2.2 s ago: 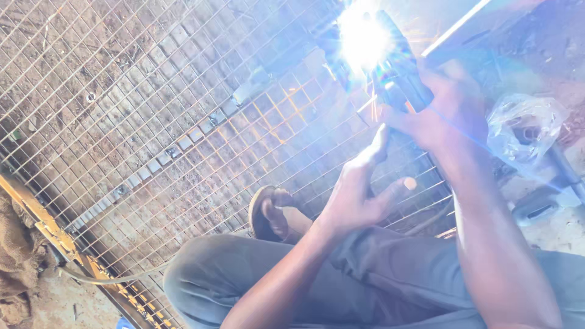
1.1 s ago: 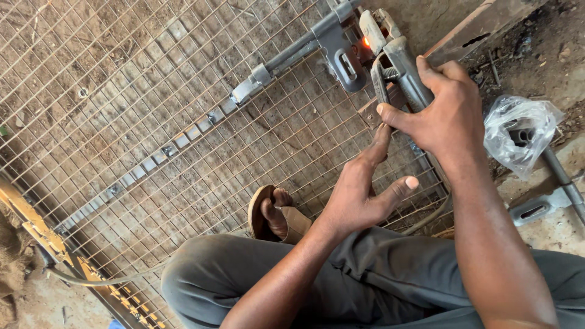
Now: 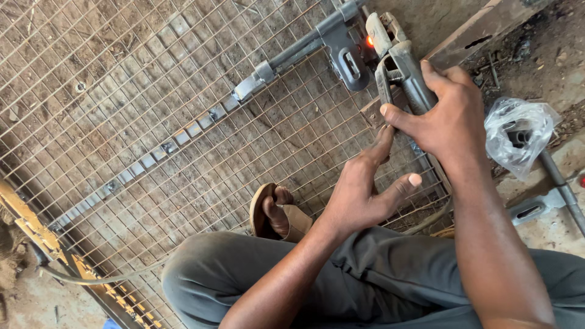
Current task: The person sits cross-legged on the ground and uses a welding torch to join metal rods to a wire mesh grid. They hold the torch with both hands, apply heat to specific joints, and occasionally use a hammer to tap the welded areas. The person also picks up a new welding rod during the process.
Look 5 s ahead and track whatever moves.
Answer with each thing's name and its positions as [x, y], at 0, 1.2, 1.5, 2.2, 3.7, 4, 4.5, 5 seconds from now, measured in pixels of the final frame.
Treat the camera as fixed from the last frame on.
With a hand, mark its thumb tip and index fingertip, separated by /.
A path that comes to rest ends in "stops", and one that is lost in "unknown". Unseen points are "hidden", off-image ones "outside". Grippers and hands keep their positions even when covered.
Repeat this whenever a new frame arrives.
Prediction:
welding electrode holder: [404, 62] [402, 59] [404, 58] [413, 55] [504, 57] outside [575, 128] [571, 136]
left hand: [418, 180]/[387, 124] [418, 177]/[383, 122] [417, 177]/[385, 121] [421, 178]/[387, 123] [427, 195]/[415, 126] [426, 210]/[426, 162] [423, 218]/[425, 182] [299, 265]/[305, 236]
right hand: [383, 115]/[429, 65] [381, 112]/[430, 61] [381, 112]/[423, 71] [391, 111]/[430, 69] [509, 81]/[498, 67] outside [529, 154]/[566, 152] [539, 162]/[576, 159]

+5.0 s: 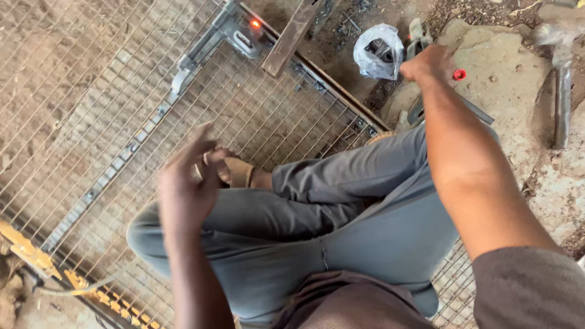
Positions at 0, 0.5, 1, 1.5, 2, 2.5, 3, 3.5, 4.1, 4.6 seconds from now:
welding electrode holder: [419, 44] hidden hidden hidden hidden hidden outside outside [352, 2] [341, 5]
welding rod: hidden hidden hidden hidden hidden hidden outside [161, 276] [214, 42] [203, 24]
left hand: [214, 159]/[203, 125] outside outside outside outside outside outside [5, 217]/outside [201, 58]/[189, 63] [190, 38]/[177, 40]
right hand: [411, 70]/[434, 59] [335, 69]/[349, 50] [255, 156]/[254, 137] [257, 152]/[251, 134] [253, 118]/[248, 98] [330, 60]/[330, 36] outside [393, 12]/outside [376, 42]/[343, 23] [354, 54]/[333, 31]

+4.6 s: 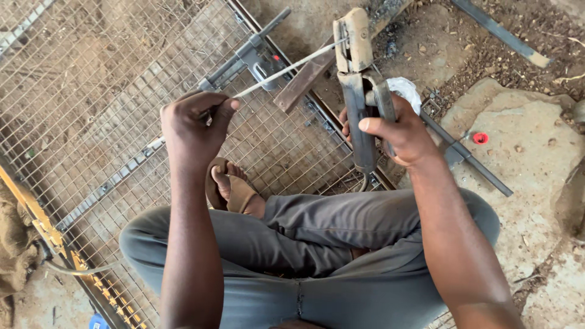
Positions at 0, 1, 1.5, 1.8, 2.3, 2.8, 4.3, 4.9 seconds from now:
welding electrode holder: [358, 87] [397, 89] [373, 108] [373, 108] [383, 106] [380, 108] [382, 109] [393, 97]
welding rod: [249, 90] [345, 35] [309, 54] [312, 57] [313, 55] [315, 58] [314, 60] [326, 52]
left hand: [237, 99]/[228, 100] [355, 157]/[340, 117] [362, 164]/[353, 147] [359, 162]/[352, 139] [368, 173]/[353, 140] [367, 172]/[352, 140] [369, 176]/[352, 147] [372, 174]/[358, 141]
right hand: [365, 126]/[351, 104] [366, 121]/[387, 90] [342, 138]/[373, 102] [344, 141]/[372, 104] [352, 138]/[378, 103] [353, 139]/[378, 104] [352, 141]/[379, 105] [365, 126]/[380, 92]

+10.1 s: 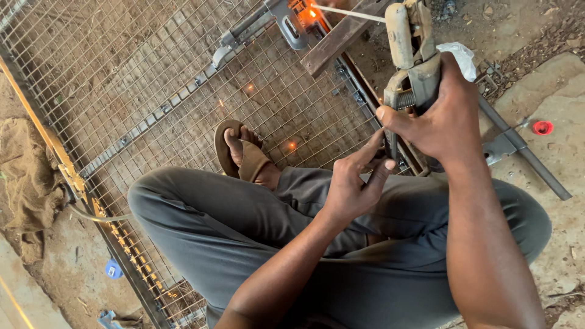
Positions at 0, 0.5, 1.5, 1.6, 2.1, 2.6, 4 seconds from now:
welding electrode holder: [420, 76] [418, 77] [425, 73] [425, 74] [422, 75] [423, 75] [439, 65]
welding rod: [349, 13] [354, 21] [355, 13] [354, 15] [352, 20] [351, 20] [364, 15]
left hand: [393, 162]/[381, 127] [394, 162]/[383, 127] [395, 166]/[385, 127] [395, 167]/[385, 129] [396, 167]/[386, 129] [395, 170]/[385, 131] [402, 171]/[392, 126]
right hand: [380, 109]/[418, 68] [382, 109]/[415, 71] [386, 108]/[422, 66] [386, 110]/[423, 66] [385, 110]/[419, 70] [383, 112]/[421, 69] [406, 100]/[429, 64]

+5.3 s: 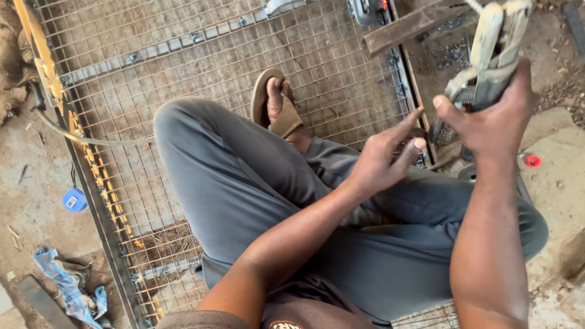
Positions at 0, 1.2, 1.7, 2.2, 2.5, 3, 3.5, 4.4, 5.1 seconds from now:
welding electrode holder: [489, 78] [452, 100] [459, 99] [453, 98] [459, 98] [447, 99] [392, 114] [383, 81] [400, 76]
welding rod: [473, 5] [420, 30] [425, 20] [421, 28] [428, 19] [409, 21] [354, 35] [333, 29] [367, 23]
left hand: [422, 143]/[418, 105] [424, 140]/[421, 136] [428, 141]/[426, 131] [427, 138]/[426, 131] [426, 139]/[424, 127] [419, 140]/[414, 135] [383, 142]/[380, 148] [371, 128]/[357, 108] [400, 138]/[376, 100]
right hand: [436, 96]/[483, 65] [416, 121]/[461, 94] [418, 118]/[463, 93] [418, 122]/[462, 92] [417, 117]/[463, 99] [408, 122]/[450, 96] [370, 130]/[400, 94] [363, 103]/[378, 78] [404, 68]/[394, 70]

